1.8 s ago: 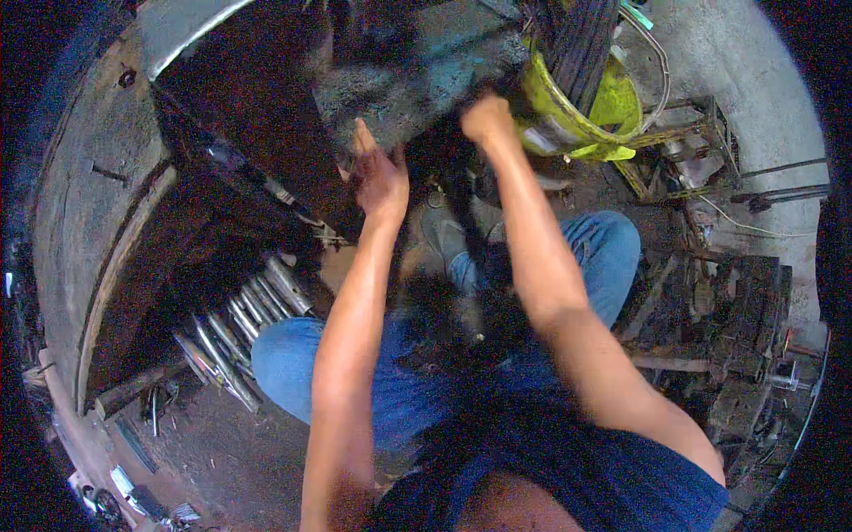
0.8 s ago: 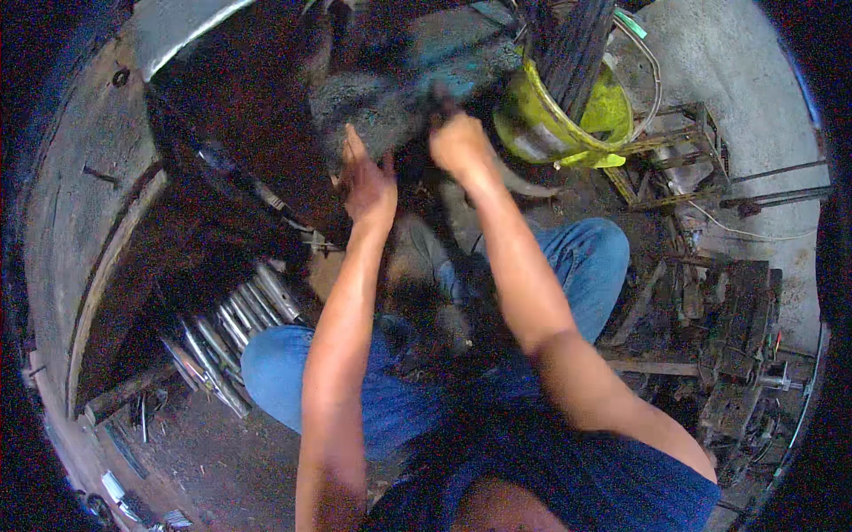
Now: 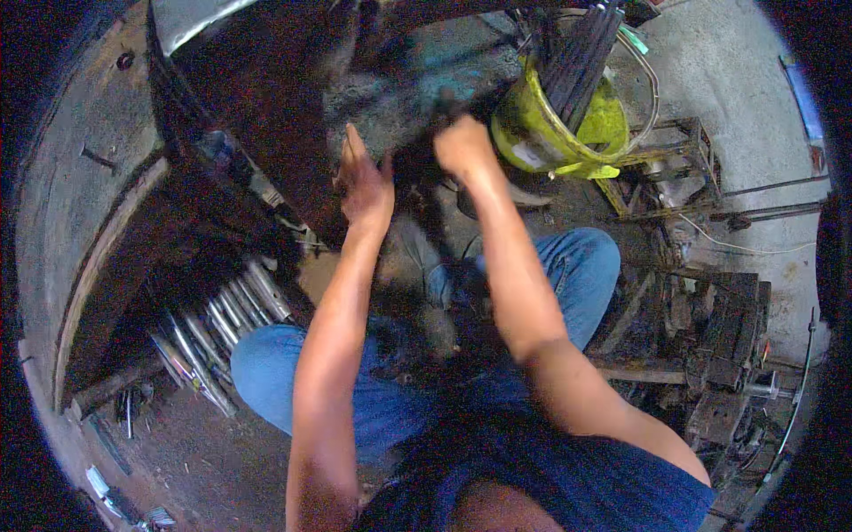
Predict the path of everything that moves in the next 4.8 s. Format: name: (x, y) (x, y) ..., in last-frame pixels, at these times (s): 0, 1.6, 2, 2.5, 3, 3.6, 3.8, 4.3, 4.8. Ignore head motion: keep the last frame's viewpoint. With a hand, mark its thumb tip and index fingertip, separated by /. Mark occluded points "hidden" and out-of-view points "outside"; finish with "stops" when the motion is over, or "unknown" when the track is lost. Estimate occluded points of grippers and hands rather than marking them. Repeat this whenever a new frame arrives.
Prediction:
small dark hand scraper: (447, 106) (457, 61) (457, 68) (431, 87) (458, 97) (469, 99) (470, 96) (463, 96) (457, 96)
left hand: (388, 157)/(350, 130) (392, 154)/(352, 128) (390, 157)/(352, 130) (384, 156)/(352, 128) (412, 103)/(398, 80) (400, 68)/(396, 58) (398, 65)/(394, 50) (556, 87)/(545, 57) (481, 103)/(462, 85)
right hand: (445, 136)/(446, 141) (453, 72)/(459, 63) (451, 78)/(454, 79) (429, 100)/(433, 74) (468, 118)/(470, 105) (479, 125)/(478, 114) (477, 123)/(476, 112) (451, 123)/(450, 103) (462, 123)/(459, 117)

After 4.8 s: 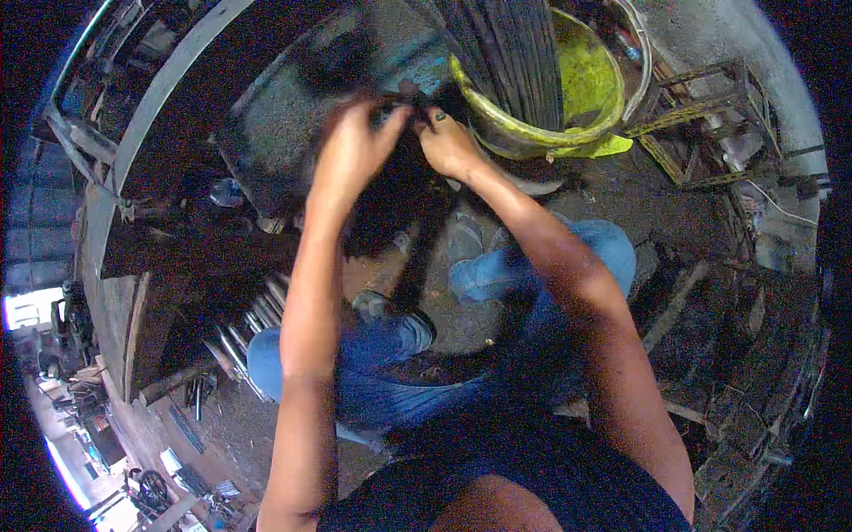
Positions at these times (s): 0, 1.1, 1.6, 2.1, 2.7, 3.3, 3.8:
small dark hand scraper: (413, 97) (412, 106) (434, 95) (442, 92) hidden hidden (445, 92)
left hand: (399, 113)/(381, 98) (587, 110)/(592, 90) (388, 78)/(381, 64) unknown
right hand: (420, 125)/(425, 116) (456, 128)/(439, 117) (436, 118)/(446, 108) (442, 116)/(445, 107) (444, 121)/(452, 116) stops

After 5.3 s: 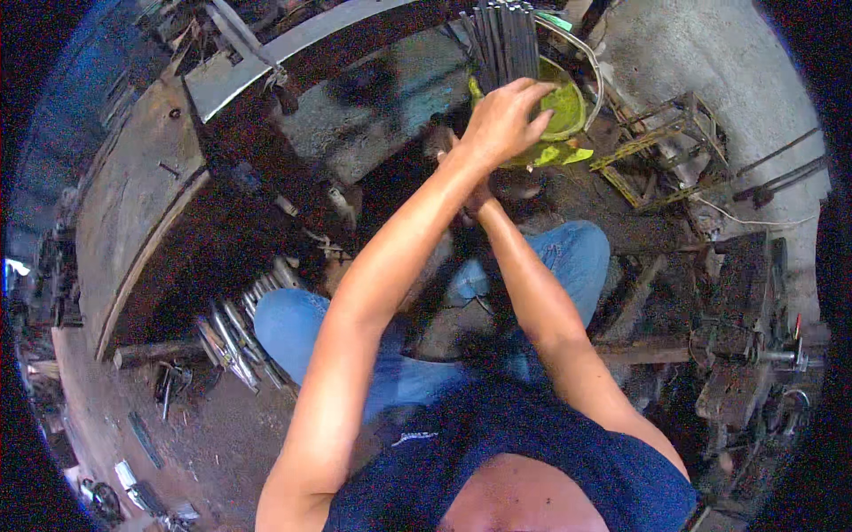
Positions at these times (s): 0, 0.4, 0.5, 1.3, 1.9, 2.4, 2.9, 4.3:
small dark hand scraper: (438, 138) (437, 135) (429, 127) (382, 125) (409, 85) (398, 87) (363, 108) (420, 85)
left hand: (542, 115)/(543, 91) (391, 157)/(367, 129) (381, 176)/(355, 151) (374, 169)/(347, 150) (371, 158)/(339, 152) (366, 161)/(335, 156) (368, 165)/(335, 158) (371, 169)/(335, 158)
right hand: (438, 156)/(442, 136) (437, 155)/(446, 135) (433, 146)/(443, 128) (394, 130)/(393, 111) (397, 100)/(407, 91) (385, 95)/(395, 96) (367, 111)/(377, 107) (408, 92)/(418, 87)

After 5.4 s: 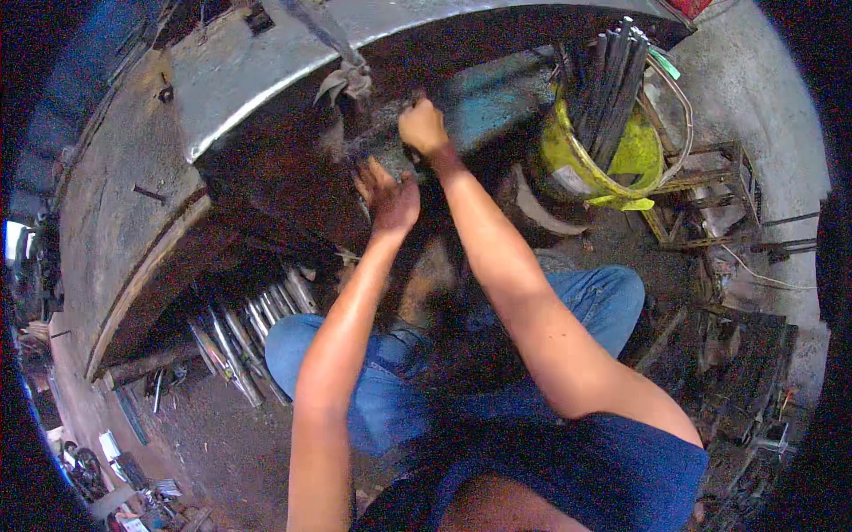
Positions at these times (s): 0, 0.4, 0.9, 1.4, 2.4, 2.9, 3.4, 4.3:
small dark hand scraper: (415, 100) (423, 101) (400, 101) (439, 84) (427, 89) (435, 87) stops
right hand: (423, 103)/(421, 105) (421, 114)/(426, 113) (405, 97)/(413, 100) (415, 89)/(426, 95) (431, 81)/(441, 78) (439, 85)/(447, 73) (439, 80)/(452, 81) (427, 84)/(434, 83)

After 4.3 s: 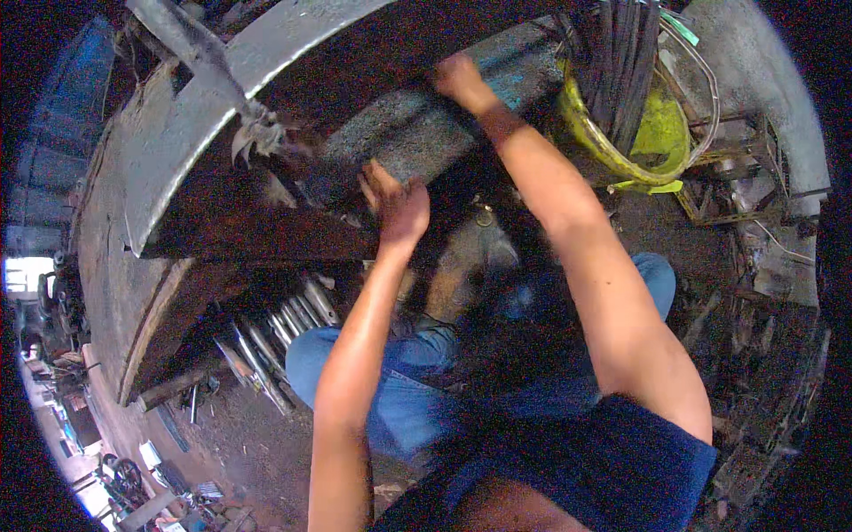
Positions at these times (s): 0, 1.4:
small dark hand scraper: (438, 69) (407, 113)
right hand: (427, 73)/(435, 71) (421, 114)/(433, 112)

